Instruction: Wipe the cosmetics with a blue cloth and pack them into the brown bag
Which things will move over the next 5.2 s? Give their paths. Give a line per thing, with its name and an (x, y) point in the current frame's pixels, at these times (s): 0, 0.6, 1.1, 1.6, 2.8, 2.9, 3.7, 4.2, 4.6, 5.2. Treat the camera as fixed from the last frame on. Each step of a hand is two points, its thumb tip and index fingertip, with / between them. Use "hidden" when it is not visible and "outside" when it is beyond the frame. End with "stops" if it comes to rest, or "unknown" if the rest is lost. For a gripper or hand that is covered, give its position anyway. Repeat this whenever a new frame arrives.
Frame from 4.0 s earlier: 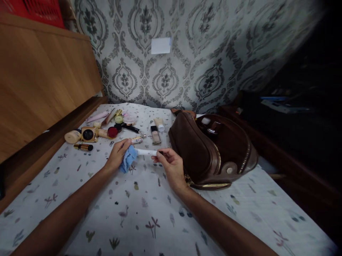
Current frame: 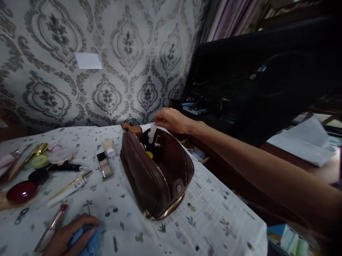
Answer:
blue cloth: hidden hidden (96, 205) (139, 145) (146, 149) (146, 149) (150, 148) (149, 147) (141, 139) (105, 190)
white tube with black cap: (152, 133) (152, 138) (152, 139) (152, 144) hidden hidden hidden hidden hidden hidden
right hand: (157, 123)/(157, 126) (155, 128)/(155, 131) (156, 131)/(156, 134) (154, 136)/(153, 138) (160, 137)/(159, 138) (160, 138)/(158, 137) (162, 139)/(158, 137) (163, 139)/(159, 138) (162, 140)/(158, 138) (158, 140)/(156, 136)

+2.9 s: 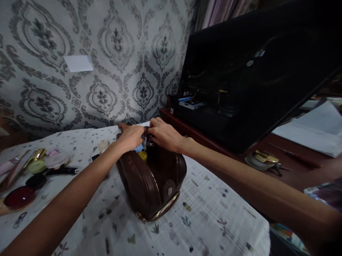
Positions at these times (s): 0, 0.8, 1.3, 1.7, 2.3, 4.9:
blue cloth: (139, 149) (144, 148) (142, 147) (130, 139) (94, 193) (122, 156)
left hand: (142, 138)/(143, 136) (144, 136)/(148, 133) (144, 135)/(145, 134) (134, 126)/(139, 126) (101, 177)/(104, 175) (130, 150)/(138, 144)
right hand: (152, 137)/(150, 136) (154, 138)/(150, 136) (154, 138)/(151, 137) (153, 139)/(150, 137) (149, 139)/(148, 135) (143, 133)/(140, 128)

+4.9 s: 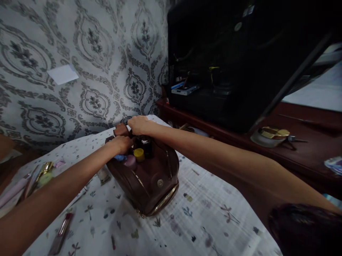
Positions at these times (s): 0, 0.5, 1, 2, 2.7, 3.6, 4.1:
blue cloth: (120, 157) (119, 158) (119, 153) hidden (58, 192) (58, 213) (61, 219)
brown leather cosmetic bag: (145, 174) (146, 173) (145, 172) (146, 172) (136, 172) stops
left hand: (127, 150)/(134, 143) (129, 149)/(133, 144) (129, 148)/(127, 151) (132, 157)/(132, 155) (66, 176)/(66, 179) (66, 204)/(68, 202) (68, 206)/(68, 206)
right hand: (134, 131)/(131, 127) (134, 132)/(131, 128) (133, 132)/(131, 127) (134, 136)/(131, 128) (132, 136)/(132, 130) (58, 233)/(63, 221) (88, 210)/(87, 202)

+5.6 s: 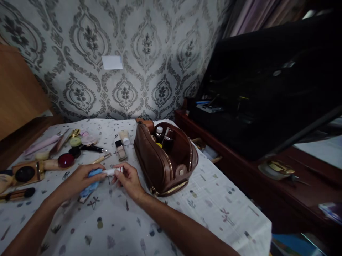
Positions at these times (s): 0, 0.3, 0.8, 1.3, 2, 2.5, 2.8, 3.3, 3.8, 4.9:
blue cloth: (91, 182) (90, 177) (98, 177) (95, 177) (94, 178) (103, 184) (89, 173) (88, 168) (87, 171) (96, 171)
slim white cosmetic stick: (112, 171) (108, 173) (106, 173) (105, 168) (105, 170) (108, 164) (113, 161) (111, 174) (110, 174) (102, 182)
slim beige tube with metallic cap: (102, 159) (102, 159) (102, 159) (102, 159) (102, 159) (102, 159) (102, 159) (100, 160) (100, 164) (108, 172)
left hand: (106, 174)/(106, 175) (103, 164)/(98, 171) (100, 157)/(104, 160) (100, 158)/(104, 158) (100, 159)/(102, 159) (113, 168)/(117, 163) (93, 157)/(96, 156) (95, 165)/(96, 161) (94, 166)/(95, 165) (101, 160)/(105, 158)
right hand: (113, 171)/(114, 169) (108, 176)/(111, 175) (103, 185)/(106, 184) (108, 176)/(108, 180) (106, 178)/(109, 179) (109, 174)/(110, 176) (115, 167)/(118, 172) (118, 177)/(118, 176) (117, 174)/(118, 169) (116, 170)/(120, 172)

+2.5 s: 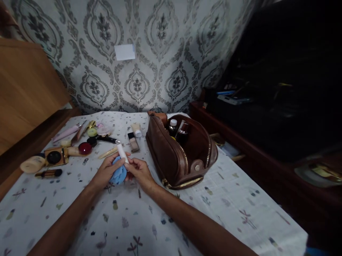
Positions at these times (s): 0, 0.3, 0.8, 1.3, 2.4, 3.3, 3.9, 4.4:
blue cloth: (118, 173) (105, 162) (104, 157) (103, 159) (112, 160) (102, 165) (101, 161) (111, 167)
slim white cosmetic stick: (123, 154) (127, 152) (125, 164) (124, 164) (118, 170) (118, 170) (118, 170) hidden
slim beige tube with metallic cap: (108, 153) (108, 153) (112, 151) (112, 155) (109, 171) (103, 173) (100, 177) (107, 178)
left hand: (128, 159)/(131, 154) (109, 147)/(111, 147) (110, 155)/(110, 151) (110, 156)/(110, 155) (116, 151)/(120, 149) (106, 149)/(108, 157) (99, 148)/(103, 150) (115, 155)/(114, 163)
right hand: (123, 163)/(125, 166) (129, 158)/(132, 162) (131, 167)/(131, 166) (130, 164)/(131, 160) (130, 160)/(133, 163) (131, 165)/(134, 161) (130, 166)/(135, 162) (128, 170)/(131, 165)

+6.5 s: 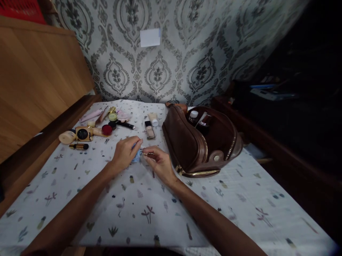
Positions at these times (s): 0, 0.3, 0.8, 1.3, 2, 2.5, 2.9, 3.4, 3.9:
blue cloth: (137, 155) (127, 156) (139, 162) (136, 171) (135, 167) (135, 167) (135, 167) (138, 166) (145, 171)
slim beige tube with metallic cap: (144, 153) (141, 150) (154, 148) (151, 160) (149, 157) (149, 152) (148, 152) (149, 156) (155, 145)
left hand: (141, 141)/(137, 148) (138, 138)/(136, 146) (146, 142)/(143, 149) (146, 140)/(148, 140) (144, 139)/(141, 144) (144, 139)/(141, 146) (146, 143)/(141, 145) (146, 138)/(142, 144) (157, 154)/(153, 143)
right hand: (143, 156)/(143, 153) (147, 152)/(146, 148) (147, 151)/(145, 148) (147, 152)/(146, 160) (144, 153)/(142, 158) (144, 155)/(147, 153) (143, 155)/(146, 156) (146, 152)/(144, 152) (154, 144)/(151, 145)

